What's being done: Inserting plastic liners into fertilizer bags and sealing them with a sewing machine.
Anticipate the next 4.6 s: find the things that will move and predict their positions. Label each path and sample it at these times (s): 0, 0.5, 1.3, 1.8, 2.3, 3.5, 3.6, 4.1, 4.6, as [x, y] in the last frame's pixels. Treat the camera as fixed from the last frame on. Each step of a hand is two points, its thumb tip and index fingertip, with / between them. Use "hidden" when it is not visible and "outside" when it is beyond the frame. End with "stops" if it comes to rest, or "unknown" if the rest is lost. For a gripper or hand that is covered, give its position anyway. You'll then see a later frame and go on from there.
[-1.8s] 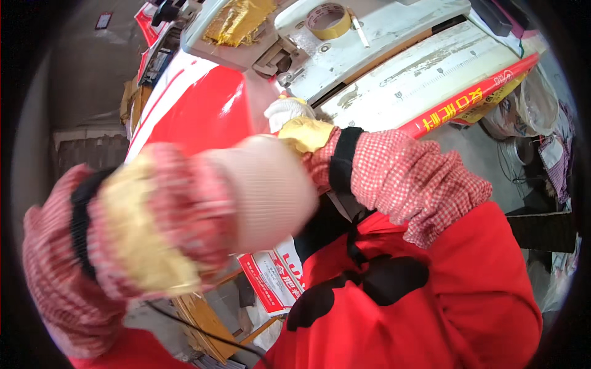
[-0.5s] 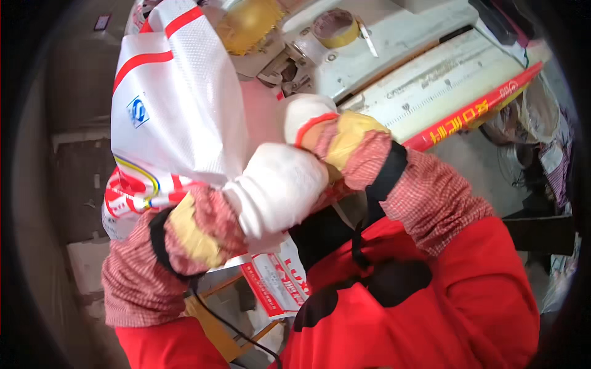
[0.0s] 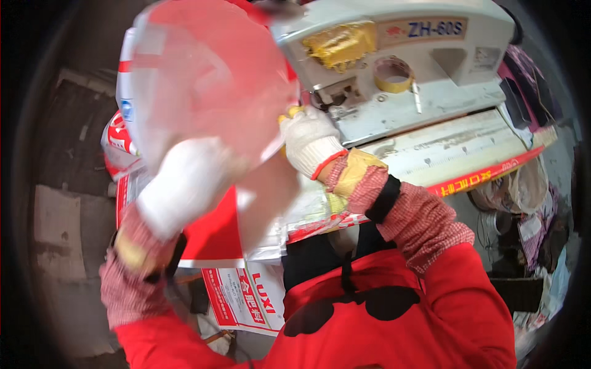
red and white fertilizer bag with liner: [203, 92] [144, 234] [198, 274] [227, 303] [249, 309] [228, 302] [242, 316] stops
red and white fertilizer bag with liner: [211, 231] [211, 231] [211, 231] [211, 231] [211, 231] [211, 231] [211, 231] [177, 201] [175, 193]
left hand: [224, 174]/[226, 173] [138, 326]/[120, 315] [210, 342]/[214, 338] [252, 357]/[254, 354] [275, 366]/[277, 363] [237, 296]/[226, 296] [211, 270]/[201, 266] [254, 188]/[252, 184] [236, 184]/[235, 179]
right hand: [292, 138]/[289, 122] [214, 307]/[218, 299] [249, 234]/[237, 214] [189, 221]/[199, 240] [239, 251]/[236, 259] [263, 287]/[257, 288] [263, 299]/[262, 303] [303, 170]/[300, 180] [247, 148]/[247, 161]

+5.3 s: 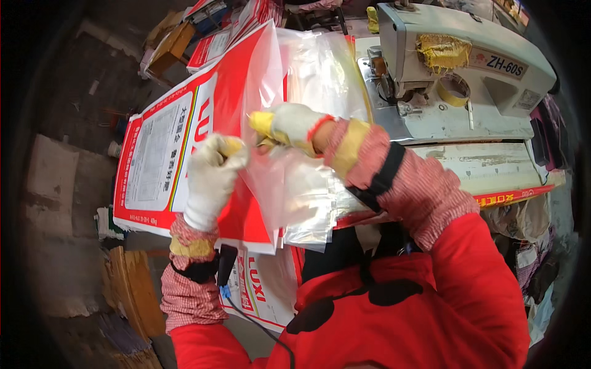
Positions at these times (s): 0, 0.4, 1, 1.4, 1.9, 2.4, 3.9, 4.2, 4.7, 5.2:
red and white fertilizer bag with liner: [201, 138] [213, 140] [237, 169] [212, 150] [254, 180] [245, 186] [283, 148] [326, 178] [294, 131] [330, 125]
left hand: [242, 154]/[238, 151] [265, 236]/[269, 232] [282, 28]/[280, 25] outside outside outside outside [438, 118]/[448, 108] [298, 246]/[262, 212] [373, 279]/[365, 261]
right hand: [257, 132]/[260, 128] [269, 61]/[267, 59] [256, 99]/[255, 109] [229, 193]/[224, 186] [386, 168]/[395, 140] [328, 182]/[335, 180] [403, 133]/[401, 125] [399, 119]/[391, 123] [396, 138]/[391, 128] [394, 185]/[397, 167]

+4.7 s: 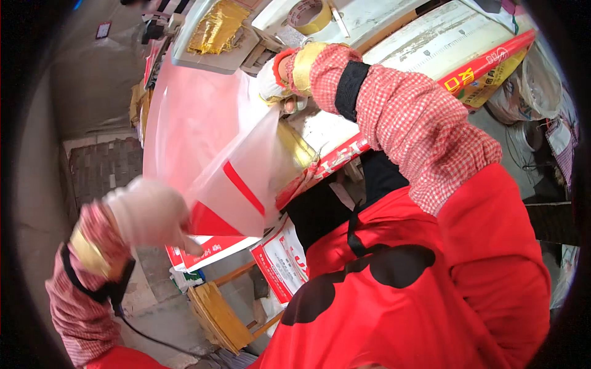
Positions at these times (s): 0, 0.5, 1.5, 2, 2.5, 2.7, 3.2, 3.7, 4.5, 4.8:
red and white fertilizer bag with liner: [212, 157] [213, 153] [211, 138] [211, 140] [213, 151] [194, 133] [167, 121] [177, 198] [199, 228] [213, 239]
left hand: [186, 240]/[166, 230] [243, 249]/[235, 236] [269, 253]/[250, 235] [305, 234]/[303, 224] [267, 248]/[271, 242] [293, 182]/[296, 177] [236, 94]/[234, 94] [195, 263]/[195, 259] [211, 281]/[223, 266] [243, 288]/[245, 280]
right hand: [291, 103]/[283, 97] [311, 144]/[308, 126] [277, 104]/[276, 116] [281, 101]/[283, 118] [310, 131]/[315, 125] [281, 108]/[284, 103] [249, 125]/[251, 105] [265, 153]/[256, 147] [245, 267]/[245, 264] [247, 121]/[247, 108]

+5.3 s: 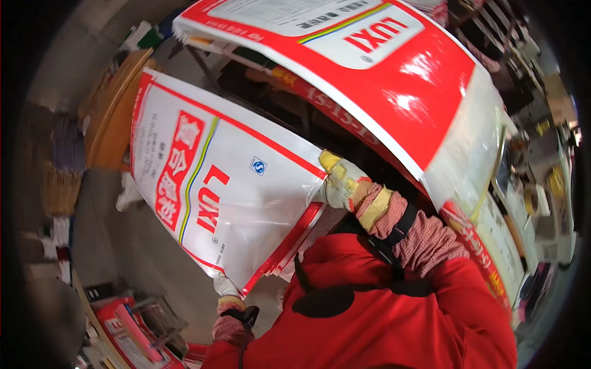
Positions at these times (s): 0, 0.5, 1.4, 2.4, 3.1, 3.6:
red and white fertilizer bag with liner: [222, 180] [236, 183] [391, 249] stops
red and white fertilizer bag with liner: [379, 55] [379, 55] [336, 40] [336, 25] [330, 37] [313, 71]
left hand: [223, 271]/[224, 271] [224, 254]/[222, 253] [432, 161]/[457, 138] [440, 65]/[431, 64] [431, 158]/[443, 154] [485, 70]/[482, 66]
right hand: [319, 150]/[309, 157] [325, 151]/[320, 157] [485, 173]/[468, 165] [448, 103]/[440, 108] [466, 59]/[464, 52] [434, 88]/[423, 75]

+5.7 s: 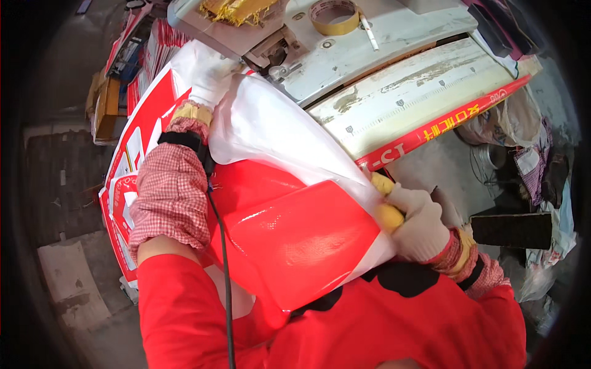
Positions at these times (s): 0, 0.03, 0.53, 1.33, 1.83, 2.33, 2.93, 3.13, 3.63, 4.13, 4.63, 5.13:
red and white fertilizer bag with liner: [268, 198] [269, 198] [248, 181] [230, 187] [213, 151] [218, 160] [178, 147] [189, 140] [198, 141] [167, 113] [145, 81] [122, 163]
left hand: [235, 67]/[238, 63] [236, 68]/[239, 65] [205, 43]/[204, 36] [278, 194]/[277, 157] [301, 296]/[296, 296] [338, 283]/[340, 272] [233, 285]/[220, 284] [331, 257]/[317, 243] [343, 275]/[343, 260] [309, 253]/[310, 241] [230, 66]/[231, 65] [116, 267]/[103, 259]
right hand: [381, 214]/[376, 194] [382, 216]/[377, 196] [336, 169]/[336, 166] [262, 97]/[265, 92] [295, 166]/[294, 157] [278, 155]/[286, 141] [261, 110]/[262, 126] [254, 99]/[249, 111] [268, 98]/[248, 108] [271, 116]/[278, 121] [256, 111]/[258, 93] [150, 200]/[150, 194]

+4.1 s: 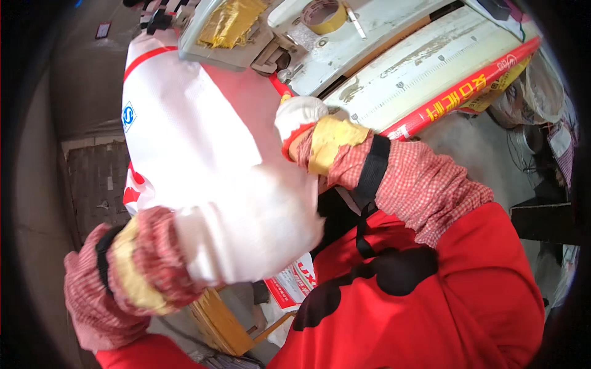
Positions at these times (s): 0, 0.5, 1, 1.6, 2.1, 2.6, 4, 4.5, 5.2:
red and white fertilizer bag with liner: [189, 125] [171, 102] [158, 170] [208, 266] [263, 305] [293, 280] [251, 277] stops
left hand: [296, 225]/[296, 215] [245, 78]/[247, 77] [158, 249]/[147, 243] [243, 300]/[245, 291] [329, 309]/[328, 303] [353, 309]/[356, 308] [238, 184]/[238, 179] [211, 184]/[213, 184] [196, 209]/[195, 203]
right hand: [288, 116]/[295, 119] [269, 114]/[271, 98] [188, 193]/[189, 189] [197, 133]/[194, 167] [238, 266]/[236, 256] [291, 209]/[295, 212] [240, 149]/[245, 155] [244, 161]/[258, 152] [212, 171]/[211, 169]

